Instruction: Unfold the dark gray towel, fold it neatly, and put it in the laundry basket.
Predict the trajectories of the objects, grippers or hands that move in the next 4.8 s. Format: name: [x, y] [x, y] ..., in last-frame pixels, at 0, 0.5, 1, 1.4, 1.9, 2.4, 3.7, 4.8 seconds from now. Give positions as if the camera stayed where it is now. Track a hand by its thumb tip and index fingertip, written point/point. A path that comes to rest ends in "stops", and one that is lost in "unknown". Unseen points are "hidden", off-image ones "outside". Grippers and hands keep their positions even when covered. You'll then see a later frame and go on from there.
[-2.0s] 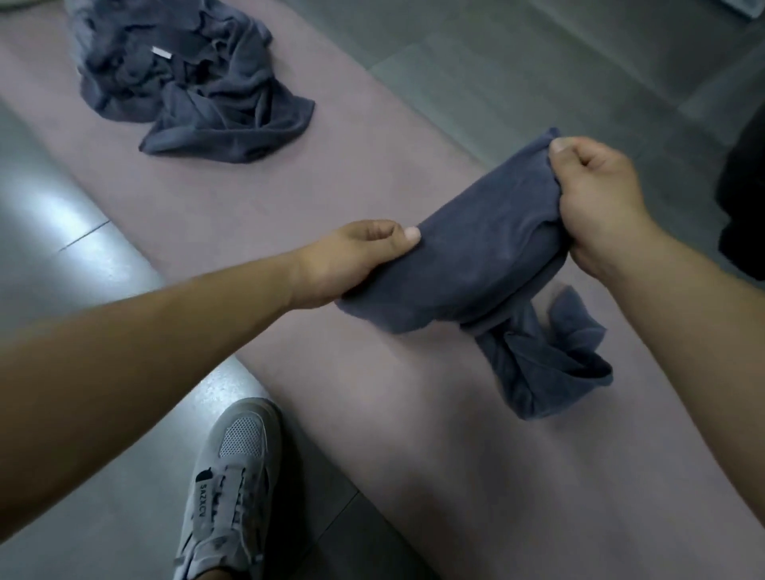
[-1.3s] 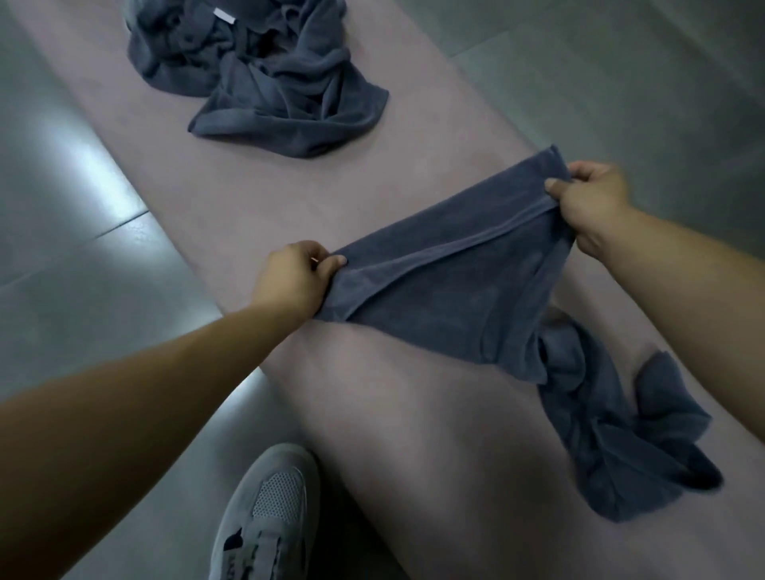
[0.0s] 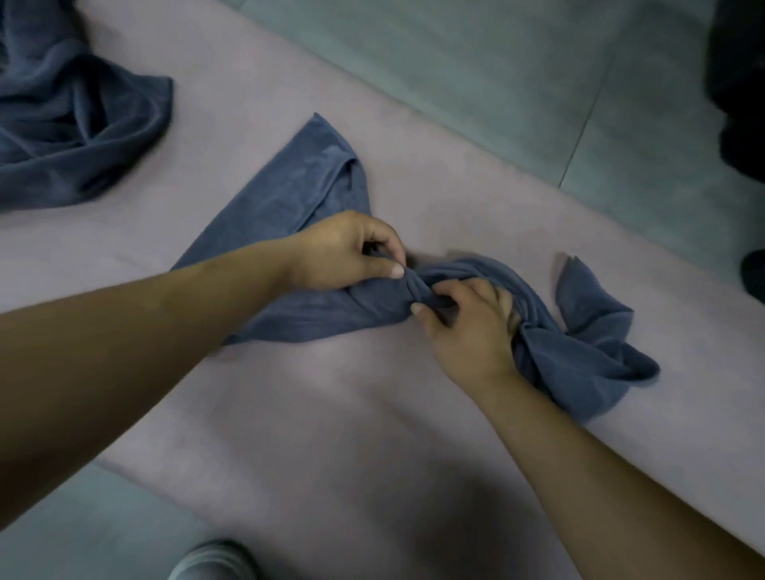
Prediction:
dark gray towel with white logo: [418, 291] [406, 280] [407, 305] [411, 290] [418, 323] [422, 315] [472, 371] [675, 480]
left hand: [400, 272]/[401, 268] [393, 236]/[394, 235] [392, 245]/[395, 246] [378, 238]/[378, 240] [462, 287]/[461, 288] [449, 257]/[449, 261] [564, 305]/[568, 318] outside
right hand: [414, 307]/[431, 298] [430, 272]/[451, 288] [431, 283]/[444, 318] [457, 287]/[466, 297] [453, 316]/[454, 316] [486, 306]/[494, 329] [660, 436]/[716, 447] outside

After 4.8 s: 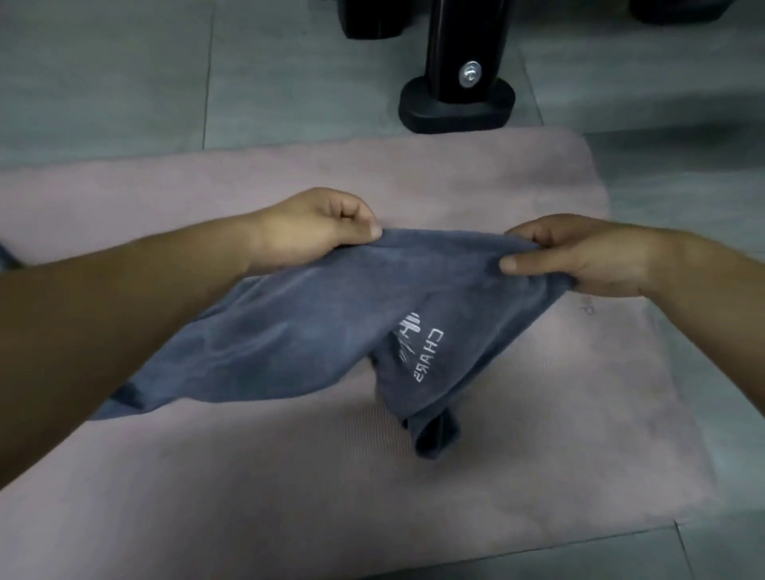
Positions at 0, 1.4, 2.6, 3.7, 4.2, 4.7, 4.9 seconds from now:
dark gray towel with white logo: [245, 341] [233, 299] [256, 333] [239, 324] [275, 345] [267, 334] [264, 332]
left hand: [382, 230]/[377, 240] [400, 310]/[383, 276] [382, 395]/[367, 396] [312, 435]/[313, 433] [256, 340]/[259, 342] [217, 235]/[217, 231] [214, 222]/[213, 223]
right hand: [498, 267]/[494, 281] [493, 318]/[501, 331] [501, 417]/[506, 416] [411, 441]/[418, 438] [382, 378]/[390, 381] [362, 201]/[369, 195] [365, 203]/[371, 204]

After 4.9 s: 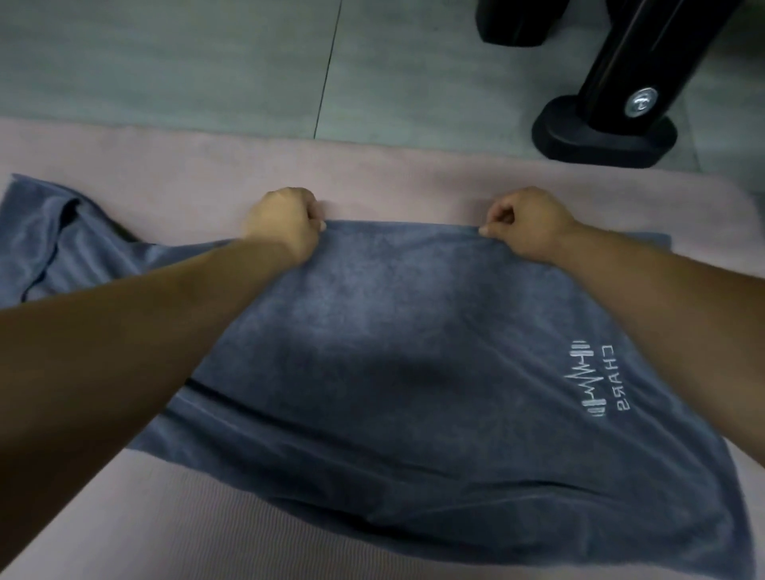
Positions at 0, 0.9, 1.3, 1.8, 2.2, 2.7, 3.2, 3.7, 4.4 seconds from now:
dark gray towel with white logo: [347, 353] [292, 338] [266, 332] [265, 332] [243, 331] [214, 328] [185, 335] [242, 360] [210, 378]
left hand: [315, 221]/[316, 222] [236, 213]/[220, 206] [202, 201]/[190, 190] [97, 161]/[110, 159] [7, 178]/[8, 183] outside outside outside outside/[8, 461]
right hand: [483, 229]/[491, 232] [293, 209]/[301, 200] [246, 201]/[267, 201] [221, 192]/[235, 184] [164, 197]/[182, 183] [148, 231]/[160, 194] [51, 448]/[60, 449] [126, 501]/[130, 471] [94, 499]/[106, 489]

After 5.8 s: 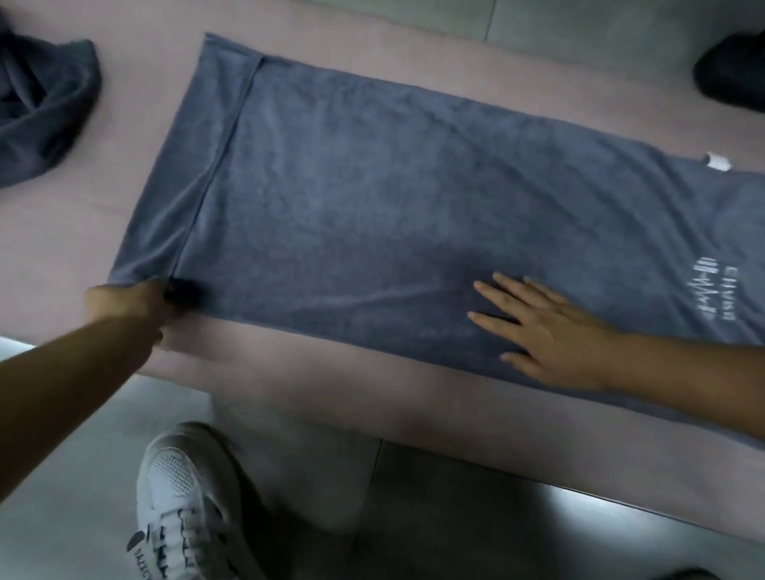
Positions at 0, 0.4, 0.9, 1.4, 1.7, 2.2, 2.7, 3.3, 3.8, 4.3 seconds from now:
dark gray towel with white logo: [460, 227] [509, 238] [503, 239] [547, 269] [516, 255] [384, 241] [356, 228] [486, 226] [615, 275] [616, 269]
left hand: [180, 288]/[161, 303] [505, 279]/[476, 232] [599, 243]/[576, 198] [579, 231]/[554, 192] [391, 168]/[384, 159] [136, 239]/[115, 235] [128, 261]/[109, 269] [329, 263]/[319, 261] outside outside
right hand: [500, 352]/[477, 312] [629, 299]/[623, 250] [725, 214]/[741, 177] [668, 213]/[652, 200] [433, 182]/[429, 178] [218, 63]/[228, 56] [208, 39]/[217, 45] outside outside outside

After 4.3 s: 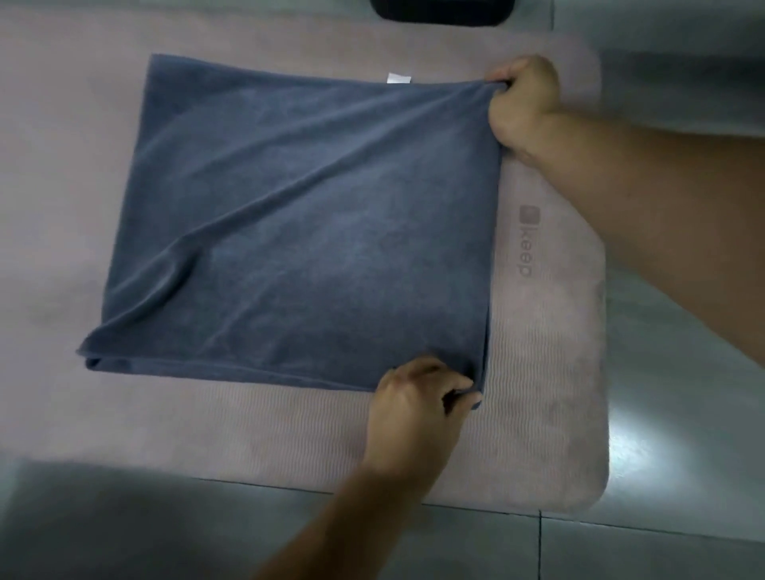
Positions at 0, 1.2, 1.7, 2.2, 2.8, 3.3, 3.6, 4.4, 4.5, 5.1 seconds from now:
dark gray towel with white logo: [311, 227] [300, 245] [281, 238] [269, 238] [265, 240] [368, 239] [389, 235] [396, 245] [397, 246] [328, 250]
left hand: [477, 394]/[467, 392] [102, 338]/[104, 359] [79, 362]/[93, 377] [57, 358]/[55, 378] [70, 365]/[77, 365] [343, 365]/[335, 374] [462, 397]/[453, 398] [346, 169]/[308, 159] [351, 159]/[317, 162] [188, 235]/[175, 235]
right hand: [500, 91]/[483, 80] [149, 65]/[186, 59] [148, 71]/[175, 74] [138, 56]/[152, 63] [137, 37]/[139, 15] [426, 15]/[422, 23] [496, 69]/[474, 64] [462, 212]/[479, 214] [453, 240]/[459, 250] [401, 206]/[410, 210]

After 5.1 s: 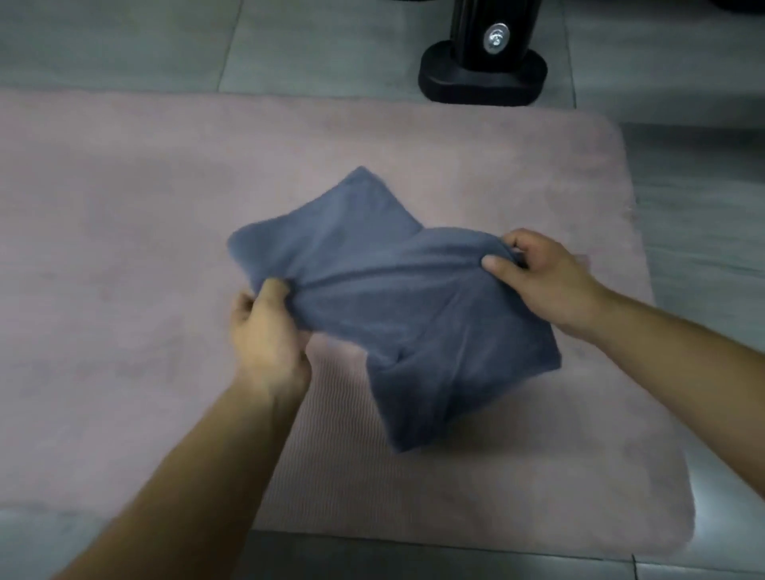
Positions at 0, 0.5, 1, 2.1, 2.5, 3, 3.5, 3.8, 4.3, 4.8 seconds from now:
dark gray towel with white logo: [406, 299] [401, 308] [363, 287] [375, 294] [366, 291] [372, 292] [368, 289] [377, 271] [384, 244] [380, 241]
left hand: [289, 289]/[280, 290] [280, 249]/[239, 243] [231, 292]/[202, 285] [247, 297]/[208, 305] [348, 327]/[329, 274] [335, 357]/[331, 349] [335, 397]/[340, 351] [304, 278]/[302, 268] [326, 202]/[321, 172] [290, 227]/[280, 188]
right hand: [481, 259]/[488, 263] [516, 332]/[505, 317] [488, 252]/[502, 266] [509, 327]/[532, 312] [380, 332]/[385, 285] [439, 388]/[437, 367] [442, 368]/[442, 368] [455, 281]/[460, 288] [442, 209]/[442, 203] [454, 257]/[457, 221]

